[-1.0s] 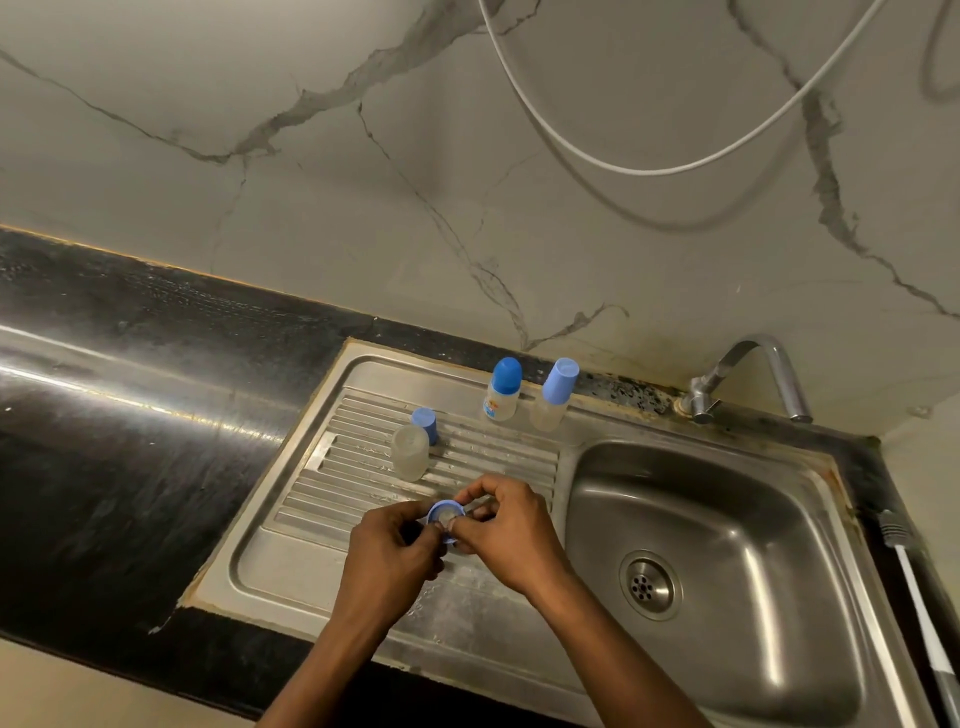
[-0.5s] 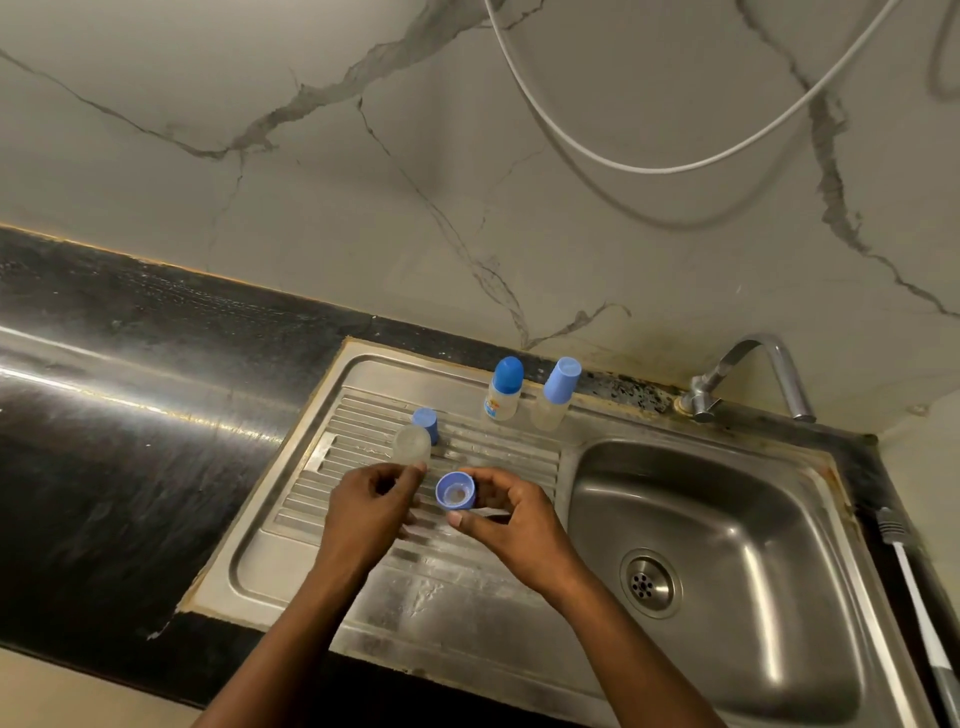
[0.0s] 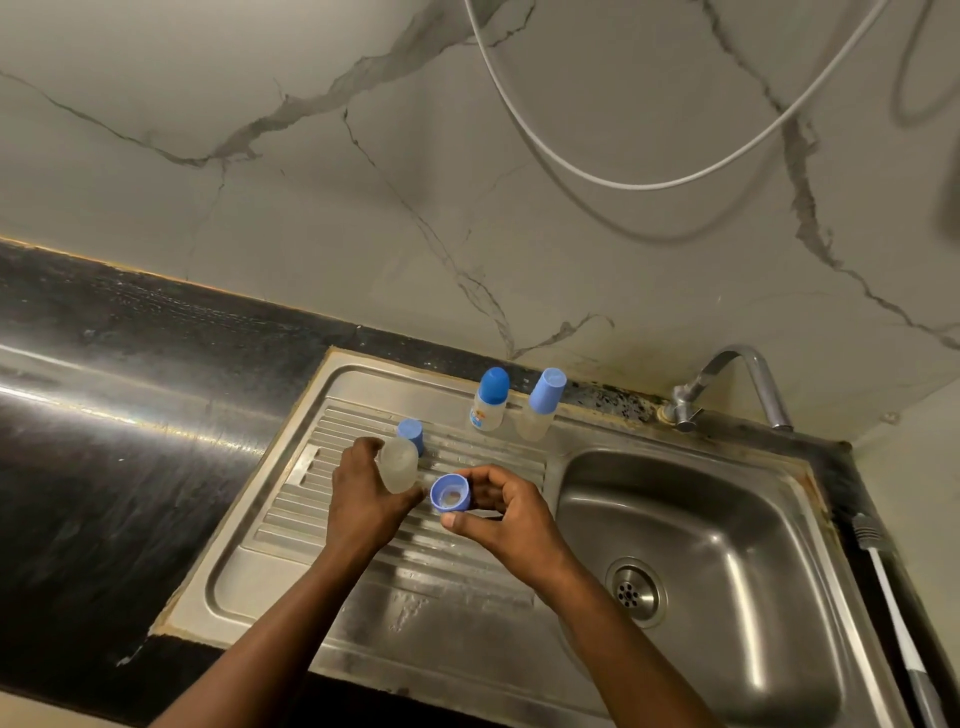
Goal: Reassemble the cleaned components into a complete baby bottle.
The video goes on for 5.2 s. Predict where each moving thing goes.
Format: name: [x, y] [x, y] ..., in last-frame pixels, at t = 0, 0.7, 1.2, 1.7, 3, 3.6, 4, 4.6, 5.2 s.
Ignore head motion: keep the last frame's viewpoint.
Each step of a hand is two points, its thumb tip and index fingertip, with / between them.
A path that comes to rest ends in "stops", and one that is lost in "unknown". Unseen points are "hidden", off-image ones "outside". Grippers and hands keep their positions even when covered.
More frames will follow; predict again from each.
clear baby bottle body: [396, 467] [379, 480] [395, 495] [397, 497] [403, 494] [408, 491] [411, 493] [397, 493] [371, 481]
blue collar ring with nipple: [450, 494] [470, 491] [451, 497] [451, 495] [457, 485] [462, 484] [462, 494] [450, 492] [423, 473]
left hand: [432, 491]/[386, 452] [371, 468]/[347, 449] [374, 483]/[378, 487] [386, 485]/[394, 489] [390, 482]/[400, 482] [395, 484]/[402, 480] [397, 487]/[403, 479] [379, 489]/[384, 477] [358, 488]/[355, 473]
right hand: [441, 518]/[454, 480] [461, 511]/[471, 479] [443, 520]/[449, 473] [442, 519]/[449, 467] [447, 505]/[455, 471] [452, 501]/[457, 475] [461, 464]/[464, 503] [446, 458]/[457, 514] [409, 449]/[417, 488]

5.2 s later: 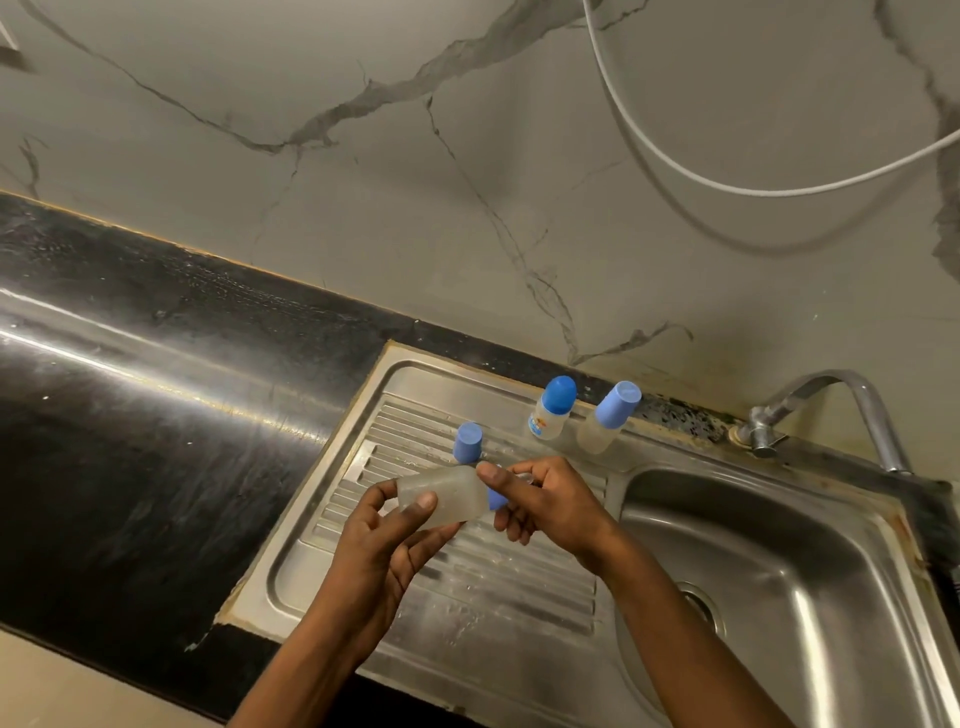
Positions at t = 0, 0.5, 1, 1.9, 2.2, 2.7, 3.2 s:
clear baby bottle body: [442, 495] [426, 501] [400, 499] [452, 504] [467, 521] [461, 498] [466, 434]
blue collar ring with nipple: [497, 491] [446, 456] [421, 457] [485, 460] [500, 475] [486, 450] [485, 406]
light blue bottle cap: [468, 441] [468, 441] [470, 439] [505, 431] [517, 443] [501, 419] [501, 381]
left hand: [430, 503]/[423, 483] [439, 527]/[427, 482] [414, 523]/[398, 481] [463, 541]/[453, 483] [475, 554]/[466, 496] [472, 529]/[456, 477] [429, 492]/[414, 457]
right hand: [485, 466]/[488, 505] [494, 383]/[478, 414] [467, 443]/[468, 414] [521, 426]/[504, 398] [526, 433]/[510, 409] [505, 424]/[508, 389] [473, 420]/[495, 385]

